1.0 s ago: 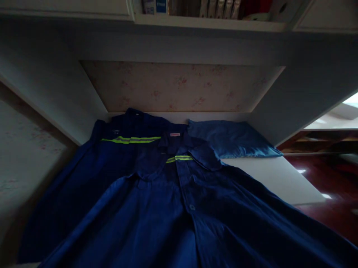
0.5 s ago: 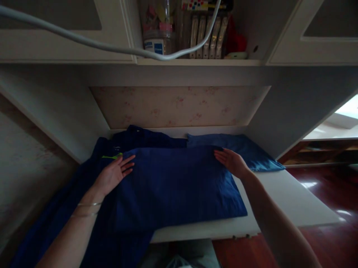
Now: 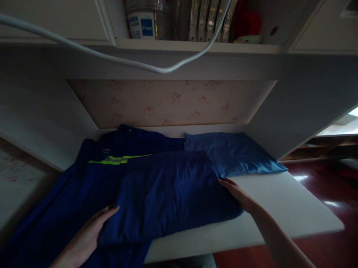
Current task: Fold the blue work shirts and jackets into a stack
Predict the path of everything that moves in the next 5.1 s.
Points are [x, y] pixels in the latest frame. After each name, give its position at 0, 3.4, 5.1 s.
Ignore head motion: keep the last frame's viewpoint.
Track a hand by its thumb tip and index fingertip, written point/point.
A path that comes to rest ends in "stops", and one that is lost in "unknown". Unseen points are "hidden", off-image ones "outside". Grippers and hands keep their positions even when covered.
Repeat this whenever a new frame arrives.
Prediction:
navy work shirt with thin reflective stripes: [168, 195] [238, 145] [238, 145]
royal blue work jacket with wide reflective stripe: [84, 195] [146, 215] [160, 198]
right hand: [218, 180]/[218, 180] [192, 140]/[191, 125] [215, 145]/[216, 149]

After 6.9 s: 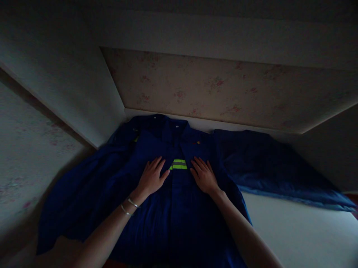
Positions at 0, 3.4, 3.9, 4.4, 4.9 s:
royal blue work jacket with wide reflective stripe: [175, 203] [200, 200] [213, 208] [284, 172] [278, 162]
left hand: [168, 172]/[166, 161] [130, 201]/[130, 195] [155, 196]/[152, 192] [241, 148]/[226, 140] [181, 207]/[178, 192]
right hand: [192, 170]/[190, 162] [250, 190]/[243, 183] [256, 197]/[247, 191] [335, 149]/[331, 148] [262, 177]/[258, 168]

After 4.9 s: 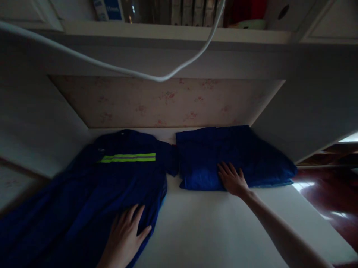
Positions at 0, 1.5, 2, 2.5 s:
royal blue work jacket with wide reflective stripe: [229, 155] [251, 167] stops
royal blue work jacket with wide reflective stripe: [92, 201] [152, 211] [137, 227] [138, 216]
right hand: [222, 171]/[220, 163] [208, 146]/[214, 136] [178, 223]/[175, 209] [176, 221]/[174, 207]

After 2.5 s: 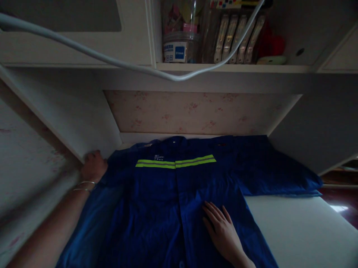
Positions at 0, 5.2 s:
royal blue work jacket with wide reflective stripe: [180, 205] [184, 194]
left hand: [108, 157]/[101, 154] [127, 188]/[128, 190]
right hand: [205, 219]/[201, 207] [225, 170]/[227, 169]

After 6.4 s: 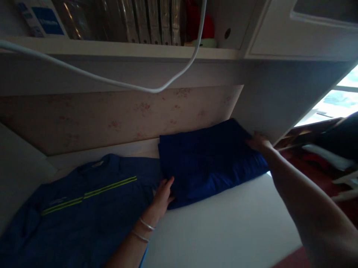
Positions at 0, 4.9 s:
royal blue work jacket with wide reflective stripe: [210, 160] [222, 161]
lighter blue work shirt with thin yellow stripes: [89, 223] [107, 264]
left hand: [172, 177]/[170, 175] [53, 203]/[55, 198]

